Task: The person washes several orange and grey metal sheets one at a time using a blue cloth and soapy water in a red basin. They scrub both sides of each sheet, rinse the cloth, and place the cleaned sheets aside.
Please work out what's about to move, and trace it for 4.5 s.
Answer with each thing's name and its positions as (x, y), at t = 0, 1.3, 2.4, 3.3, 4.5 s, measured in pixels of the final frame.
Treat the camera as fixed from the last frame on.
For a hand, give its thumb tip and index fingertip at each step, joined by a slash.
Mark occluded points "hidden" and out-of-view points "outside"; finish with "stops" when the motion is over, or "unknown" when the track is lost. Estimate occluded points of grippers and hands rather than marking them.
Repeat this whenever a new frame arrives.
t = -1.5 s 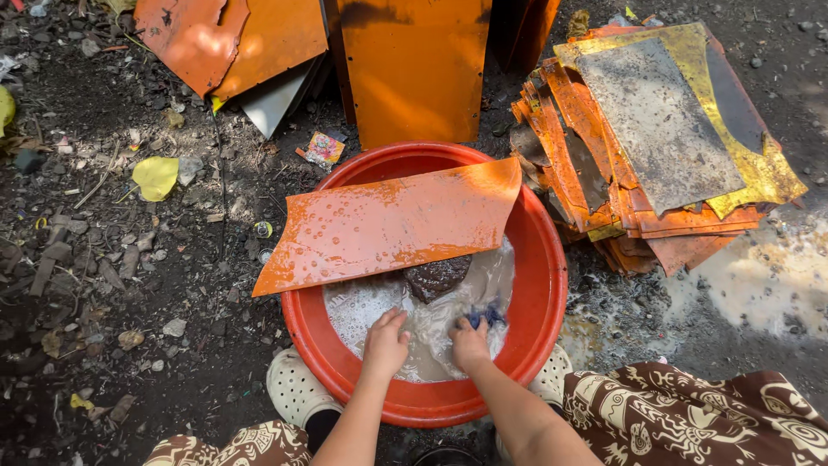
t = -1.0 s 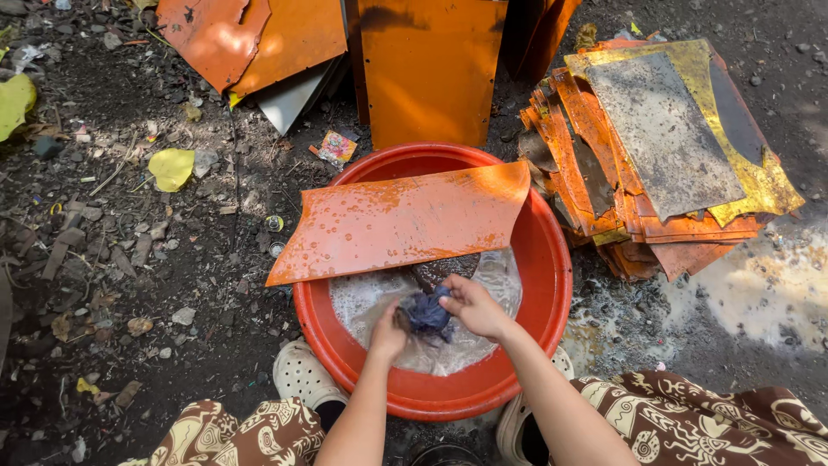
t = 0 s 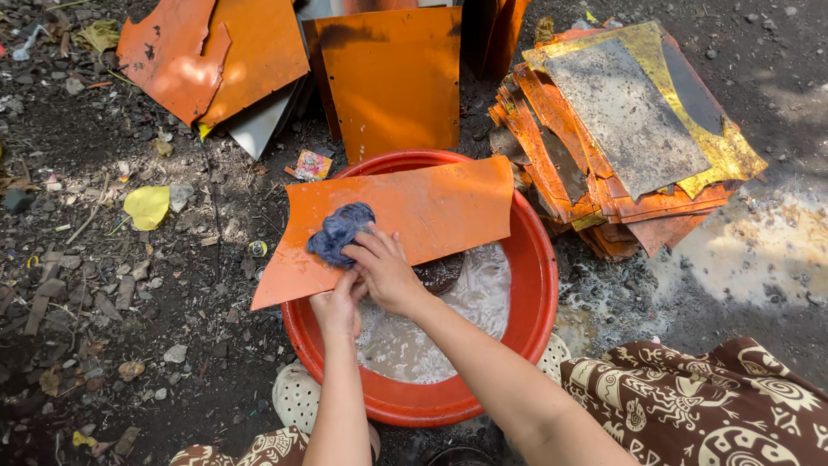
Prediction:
orange metal sheet with curved, pointed end: (395, 220) (320, 191) (391, 116) (318, 149) (277, 127)
blue cloth: (340, 233) (486, 307) (463, 208) (458, 254) (463, 279)
left hand: (353, 268)/(344, 254) (278, 223)/(256, 204) (326, 89)/(315, 81) (409, 211)/(282, 130) (283, 204)/(286, 191)
right hand: (363, 268)/(353, 254) (463, 344)/(468, 313) (456, 208)/(489, 162) (457, 257)/(458, 228) (489, 289)/(478, 272)

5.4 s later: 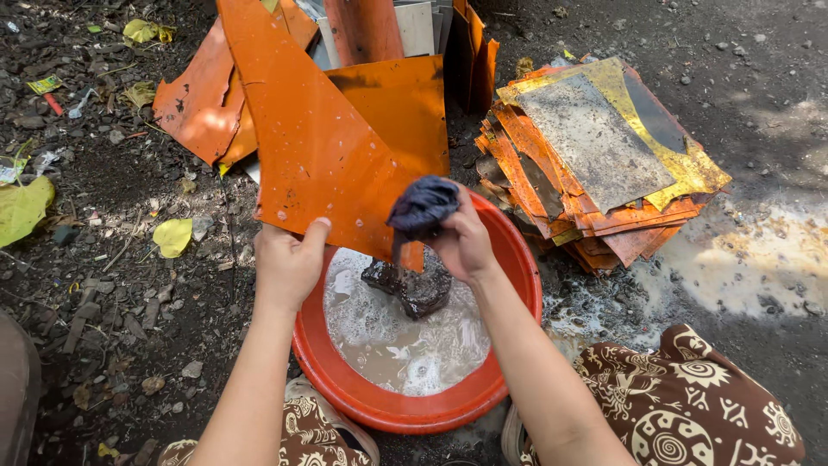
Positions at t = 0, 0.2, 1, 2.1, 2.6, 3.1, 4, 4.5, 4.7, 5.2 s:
orange metal sheet with curved, pointed end: (321, 145) (301, 137) (257, 162) (249, 182) (325, 148) (419, 66) (418, 90) stops
blue cloth: (423, 207) (350, 179) (330, 142) (415, 240) (480, 280) stops
grey rectangular metal sheet: (594, 140) (594, 140) (594, 140) (594, 140) (594, 140) (594, 140) (594, 140) (603, 140) (607, 133) (545, 181)
left hand: (319, 221)/(315, 208) (326, 227)/(323, 228) (301, 245)/(301, 234) (283, 257)/(283, 241) (311, 216)/(306, 206) (354, 96)/(328, 77) (404, 246)/(396, 234) (450, 290)/(445, 278) (442, 298)/(437, 287) (459, 271)/(451, 262)
right hand: (442, 221)/(438, 180) (370, 190)/(371, 156) (326, 161)/(344, 140) (406, 270)/(413, 249) (456, 232)/(480, 172) (473, 98)/(468, 71) (475, 184)/(471, 168) (606, 216)/(610, 226) (610, 198)/(609, 205) (505, 254)/(502, 256)

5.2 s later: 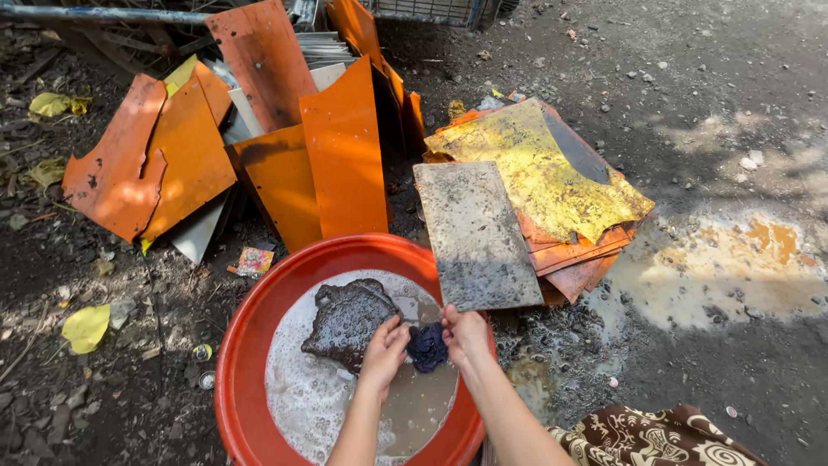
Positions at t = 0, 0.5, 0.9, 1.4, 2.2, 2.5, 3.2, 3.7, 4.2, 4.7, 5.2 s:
blue cloth: (427, 347) (427, 347) (421, 340) (396, 382) (329, 317) (331, 289) (332, 281) (332, 298) (420, 319) (418, 381) (358, 320)
grey rectangular metal sheet: (476, 234) (345, 295) (345, 311) (331, 296) (328, 301) (324, 291) (329, 290) (337, 291) (341, 296) (350, 296) (331, 301)
left hand: (404, 332)/(396, 320) (331, 368)/(315, 347) (317, 379)/(305, 354) (359, 359)/(305, 338) (374, 369)/(322, 331) (385, 371)/(334, 323) (383, 366)/(334, 323) (366, 360)/(335, 321) (360, 364)/(321, 336) (322, 374)/(310, 361) (381, 359)/(343, 318)
right hand: (450, 306)/(447, 308) (429, 362)/(429, 352) (436, 376)/(417, 343) (431, 393)/(417, 374) (372, 337)/(366, 313) (383, 308)/(363, 298) (369, 299)/(355, 287) (372, 313)/(355, 304) (448, 333)/(446, 318) (439, 402)/(426, 381) (414, 330)/(402, 313)

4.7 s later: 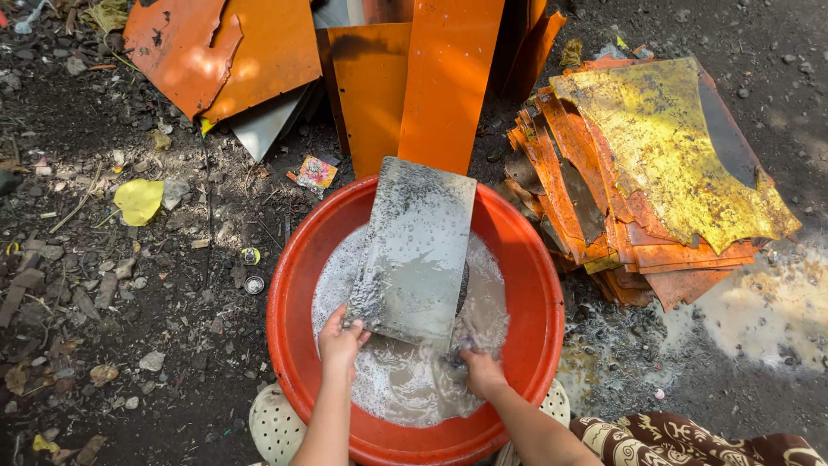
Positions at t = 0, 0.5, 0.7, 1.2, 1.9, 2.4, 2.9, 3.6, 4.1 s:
blue cloth: (466, 360) (462, 291) (424, 268) (412, 252) (468, 225) (504, 232) (485, 340) (449, 266) (451, 259)
grey rectangular metal sheet: (413, 252) (416, 257) (418, 252) (416, 253) (409, 256) (412, 255) (411, 271) (409, 278) (409, 278)
left hand: (359, 323)/(347, 306) (436, 329)/(402, 275) (438, 335)/(411, 286) (439, 329)/(409, 277) (440, 330)/(411, 273) (434, 344)/(409, 274) (393, 331)/(411, 289) (445, 329)/(415, 263) (447, 329)/(408, 259)
right hand: (470, 378)/(458, 354) (485, 310)/(475, 289) (429, 308)/(412, 285) (425, 271)/(414, 252) (477, 233)/(465, 212) (497, 251)/(505, 229) (471, 369)/(457, 343) (449, 308)/(442, 272) (469, 282)/(453, 258)

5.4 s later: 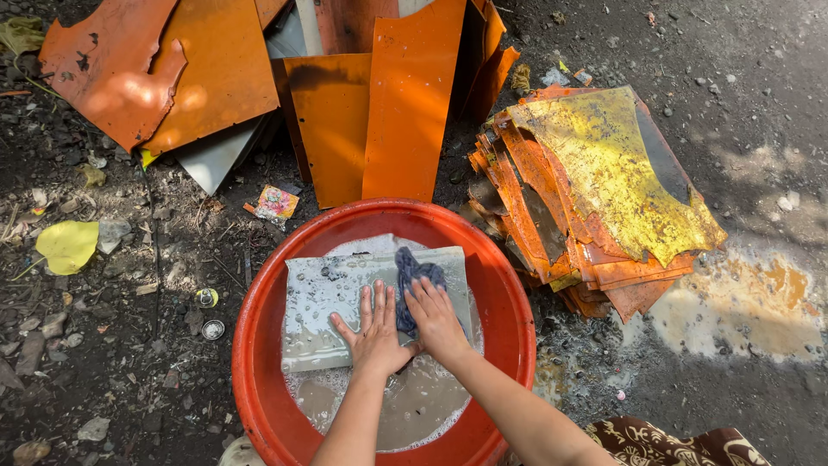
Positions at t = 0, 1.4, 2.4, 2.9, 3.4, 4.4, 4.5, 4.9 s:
blue cloth: (418, 282) (418, 270) (323, 268) (338, 263) (364, 276) (347, 296) (304, 283) (298, 331)
grey rectangular metal sheet: (376, 308) (378, 305) (388, 320) (392, 319) (394, 319) (400, 328) (405, 326) (421, 319)
left hand: (425, 352)/(387, 288) (434, 307)/(434, 279) (345, 273)/(332, 254) (361, 277)/(353, 260) (395, 295)/(390, 281) (366, 309)/(361, 303) (324, 296)/(319, 290) (281, 300)/(276, 299)
right hand: (420, 325)/(409, 294) (454, 323)/(455, 318) (467, 341)/(468, 336) (469, 347)/(471, 341) (470, 351)/(470, 344) (482, 347)/(482, 341) (483, 347)/(482, 340) (510, 334)/(508, 326)

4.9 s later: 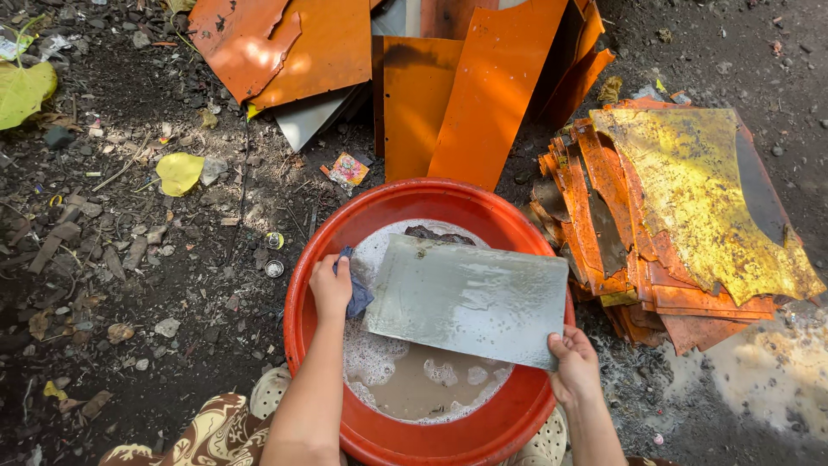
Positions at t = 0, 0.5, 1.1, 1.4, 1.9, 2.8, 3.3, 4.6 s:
blue cloth: (353, 287) (356, 306) (345, 315) (345, 319) (343, 350) (359, 333) (346, 340) (437, 257)
grey rectangular metal sheet: (467, 302) (474, 259) (457, 265) (504, 218) (446, 287) (444, 267) (441, 267) (457, 261)
left hand: (343, 256)/(339, 255) (339, 282)/(348, 278) (359, 297)/(352, 246) (350, 293)/(348, 274) (349, 296)/(352, 293) (348, 301)/(350, 292) (349, 318)/(341, 311) (437, 321)/(418, 275)
right hand: (553, 332)/(553, 325) (570, 317)/(570, 308) (543, 313)/(541, 303) (582, 264)/(585, 252) (534, 273)/(527, 261) (499, 327)/(496, 320) (433, 293)/(422, 297) (431, 277)/(433, 251)

